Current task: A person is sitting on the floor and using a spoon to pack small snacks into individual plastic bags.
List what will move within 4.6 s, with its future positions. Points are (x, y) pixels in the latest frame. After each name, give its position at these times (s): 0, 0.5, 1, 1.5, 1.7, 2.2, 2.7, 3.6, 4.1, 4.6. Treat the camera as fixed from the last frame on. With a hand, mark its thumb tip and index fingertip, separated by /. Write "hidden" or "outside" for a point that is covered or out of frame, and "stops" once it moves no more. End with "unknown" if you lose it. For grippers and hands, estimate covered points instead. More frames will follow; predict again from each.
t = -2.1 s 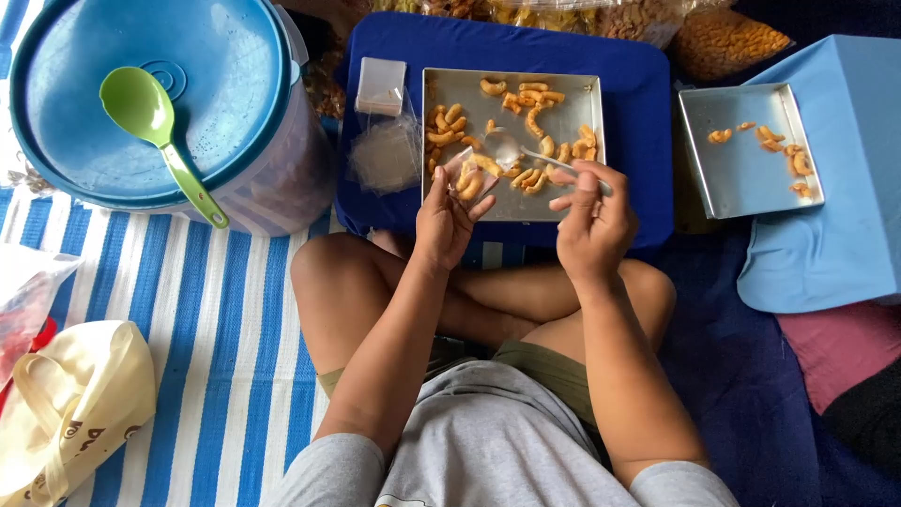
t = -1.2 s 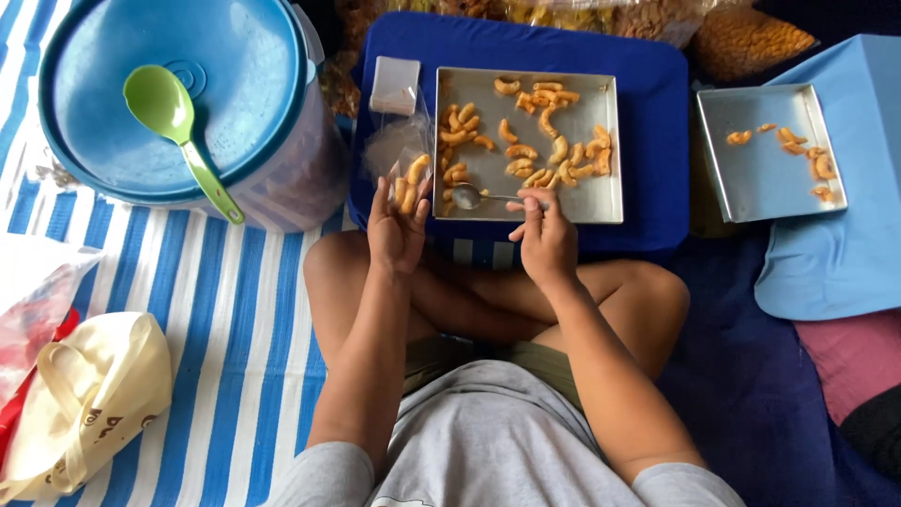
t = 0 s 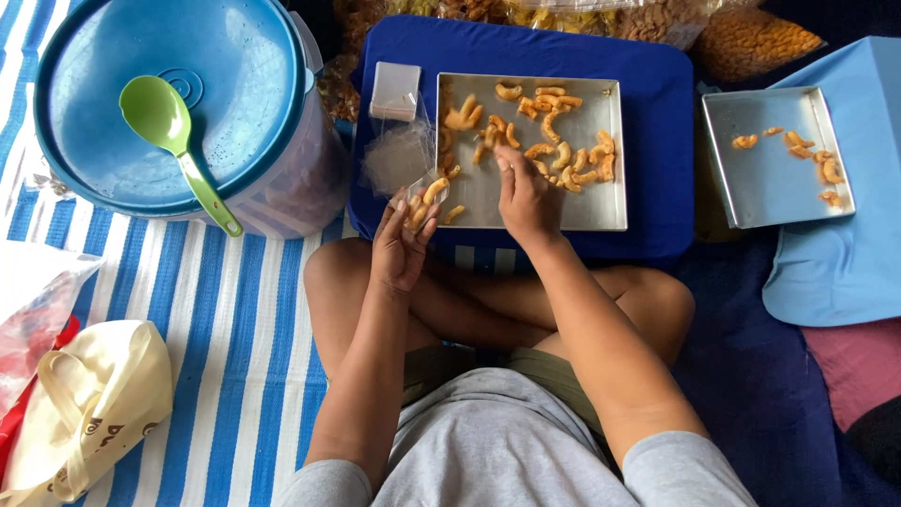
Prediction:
small metal spoon: (486, 138) (482, 120) (484, 96) (509, 143) (534, 136) (629, 168) (594, 199) (584, 159) (585, 179) (624, 186)
small clear plastic bag of snacks: (425, 200) (413, 196) (420, 200) (415, 205) (415, 206) (443, 211) (426, 211) (418, 192) (420, 201) (423, 202)
left hand: (401, 207)/(403, 191) (393, 206)/(393, 190) (397, 208)/(399, 190) (389, 209)/(400, 193) (388, 206)/(402, 190) (413, 209)/(428, 198) (399, 205)/(411, 190) (402, 210)/(403, 177) (392, 205)/(405, 180) (392, 201)/(409, 181)
right hand: (502, 161)/(497, 148) (503, 131)/(498, 121) (497, 110)/(492, 100) (542, 122)/(527, 128) (575, 125)/(559, 125) (670, 172)/(660, 164) (639, 200)/(625, 197) (622, 167)/(614, 160) (626, 194)/(616, 187) (668, 195)/(655, 188)

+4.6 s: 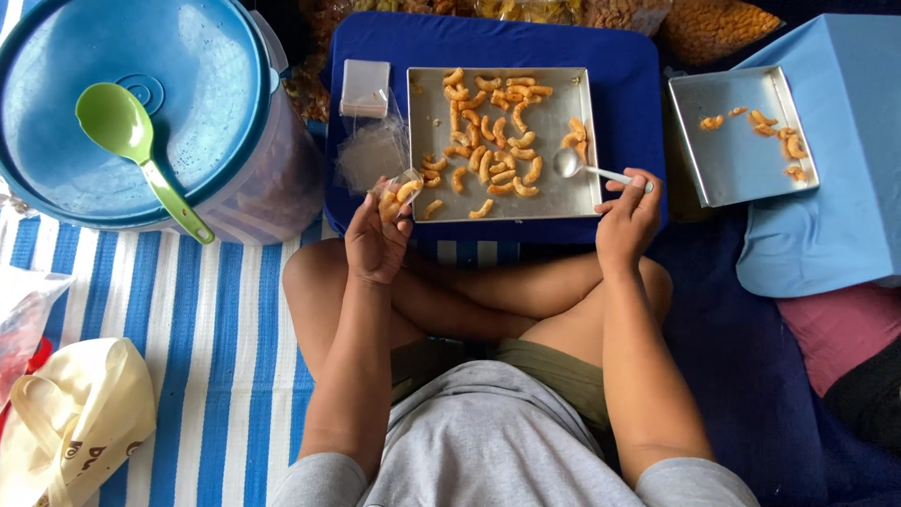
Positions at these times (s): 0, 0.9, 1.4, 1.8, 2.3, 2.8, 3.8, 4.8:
small metal spoon: (597, 172) (539, 162) (506, 180) (479, 198) (504, 184) (518, 178) (509, 181) (508, 185)
small clear plastic bag of snacks: (398, 197) (404, 202) (394, 197) (391, 195) (396, 191) (446, 194) (464, 191) (472, 190)
left hand: (367, 198)/(384, 177) (380, 214)/(389, 178) (372, 209)/(378, 178) (370, 208)/(374, 177) (372, 204)/(377, 175) (421, 202)/(424, 176) (445, 192)/(456, 173) (456, 181)/(463, 165)
right hand: (639, 179)/(626, 173) (582, 172)/(567, 166) (552, 174)/(535, 176) (523, 182)/(507, 189) (555, 175)/(536, 181) (576, 163)/(555, 168) (555, 190)/(536, 182) (551, 219)/(538, 201)

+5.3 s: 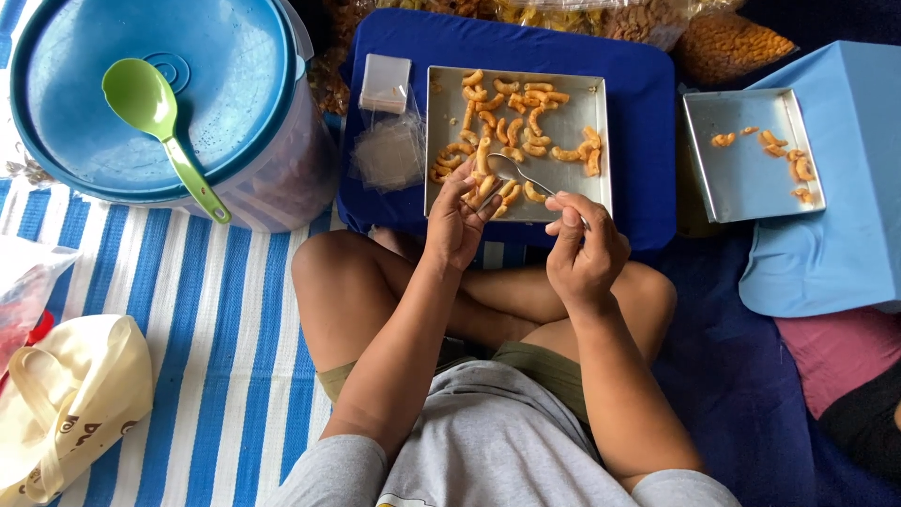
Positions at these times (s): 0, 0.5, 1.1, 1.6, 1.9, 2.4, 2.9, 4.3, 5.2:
small metal spoon: (527, 179) (542, 175) (578, 136) (585, 131) (580, 147) (581, 150) (579, 158) (563, 196) (571, 160)
small clear plastic bag of snacks: (480, 184) (480, 186) (491, 195) (496, 197) (495, 201) (498, 201) (499, 203) (501, 210) (510, 199)
left hand: (470, 178)/(474, 159) (477, 182)/(475, 166) (478, 188)/(481, 174) (482, 195)/(489, 180) (484, 196)/(489, 182) (489, 193)/(489, 182) (488, 196)/(487, 187) (483, 184)/(486, 197) (488, 179)/(488, 175)
right hand: (570, 208)/(557, 194) (593, 206)/(578, 191) (623, 131)/(594, 133) (650, 103)/(626, 103) (647, 109)/(624, 116) (649, 111)/(620, 120) (640, 117)/(614, 128) (615, 156)/(593, 165) (610, 102)/(588, 120)

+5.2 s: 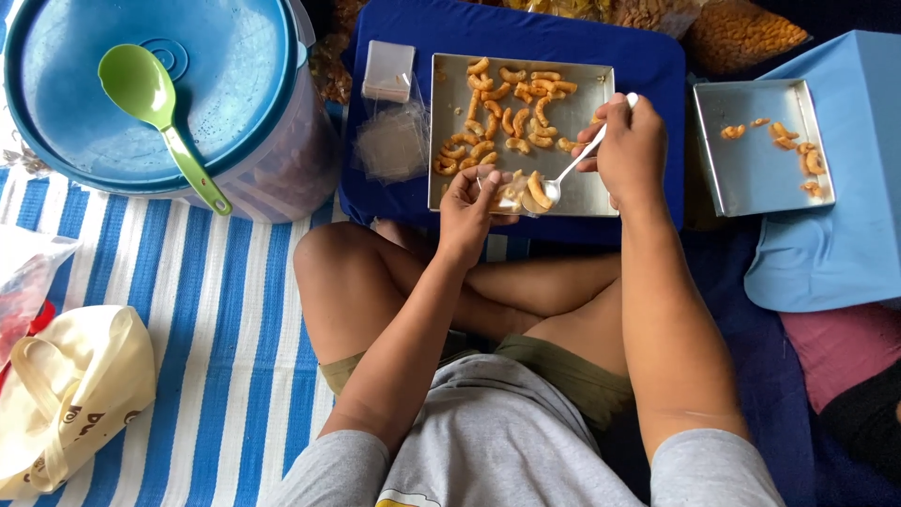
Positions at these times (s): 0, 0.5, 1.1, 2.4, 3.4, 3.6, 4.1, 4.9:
small metal spoon: (579, 156) (571, 155) (577, 146) (565, 175) (587, 191) (590, 189) (579, 177) (544, 183)
small clear plastic bag of snacks: (515, 194) (513, 199) (506, 185) (502, 195) (513, 190) (515, 189) (492, 173) (413, 175)
left hand: (493, 174)/(492, 170) (494, 184)/(497, 178) (481, 173)/(489, 171) (485, 175)/(487, 176) (507, 179)/(485, 188) (510, 176)/(483, 187) (478, 143)/(469, 163) (378, 167)/(391, 169)
right hand: (622, 98)/(598, 116) (597, 80)/(580, 99) (620, 86)/(606, 95) (629, 158)/(604, 152) (651, 145)/(630, 142) (656, 137)/(634, 134) (636, 140)/(618, 140) (588, 169)/(567, 174)

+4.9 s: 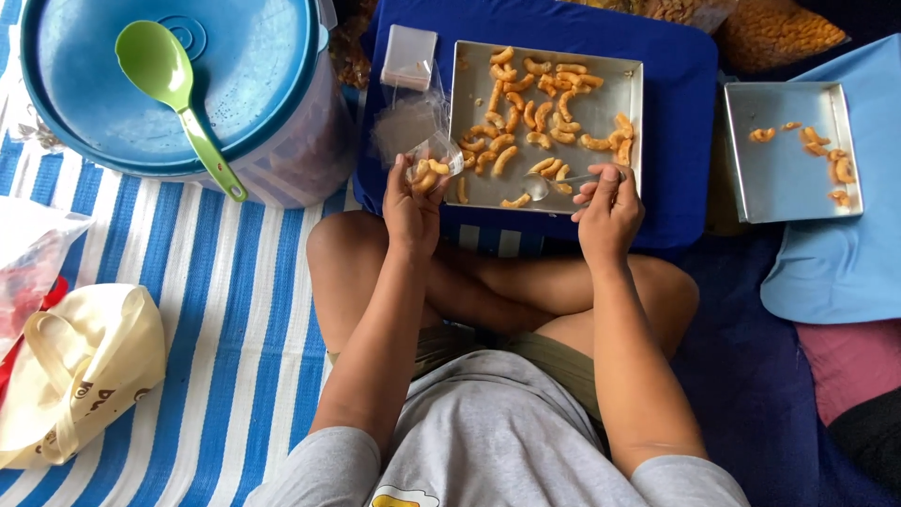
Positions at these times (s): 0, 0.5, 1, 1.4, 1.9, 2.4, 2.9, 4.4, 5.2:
small metal spoon: (566, 180) (550, 186) (591, 157) (591, 163) (585, 168) (586, 176) (576, 165) (515, 182) (644, 155)
small clear plastic bag of snacks: (432, 168) (446, 172) (491, 168) (515, 178) (516, 181) (528, 181) (515, 180) (429, 172) (426, 175)
left hand: (397, 158)/(410, 161) (410, 160)/(419, 163) (456, 155)/(463, 158) (487, 162)/(497, 160) (497, 165)/(506, 160) (507, 164)/(516, 158) (491, 164)/(502, 162) (415, 182)/(410, 169) (408, 179)/(406, 169)
right hand: (613, 167)/(590, 172) (603, 172)/(579, 178) (669, 135)/(638, 145) (663, 134)/(633, 149) (647, 137)/(620, 154) (660, 143)/(632, 162) (624, 172)/(614, 173) (566, 184)/(547, 184) (661, 192)/(663, 170)

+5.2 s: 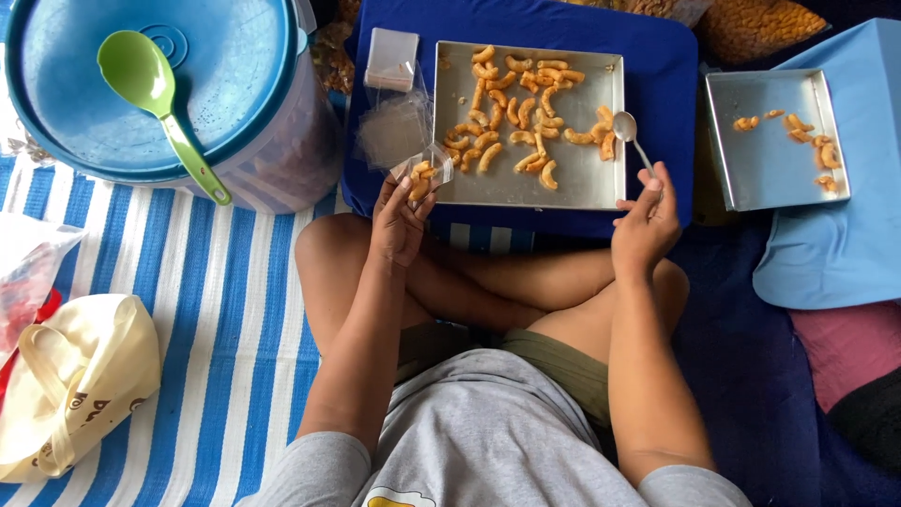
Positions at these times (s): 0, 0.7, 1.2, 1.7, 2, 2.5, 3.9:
small metal spoon: (638, 149) (540, 81) (532, 110) (607, 168) (603, 185) (601, 184) (608, 187)
small clear plastic bag of snacks: (422, 177) (425, 178) (430, 179) (438, 185) (439, 188) (440, 190) (621, 202)
left hand: (404, 182)/(402, 172) (406, 183)/(407, 174) (411, 185)/(412, 173) (415, 189)/(416, 178) (415, 193)/(415, 180) (416, 194)/(416, 182) (520, 253)/(525, 244)
right hand: (656, 185)/(658, 164) (542, 119)/(548, 92) (564, 134)/(558, 115) (648, 195)/(641, 182) (640, 209)/(633, 198) (638, 214)/(634, 205) (649, 213)/(642, 214)

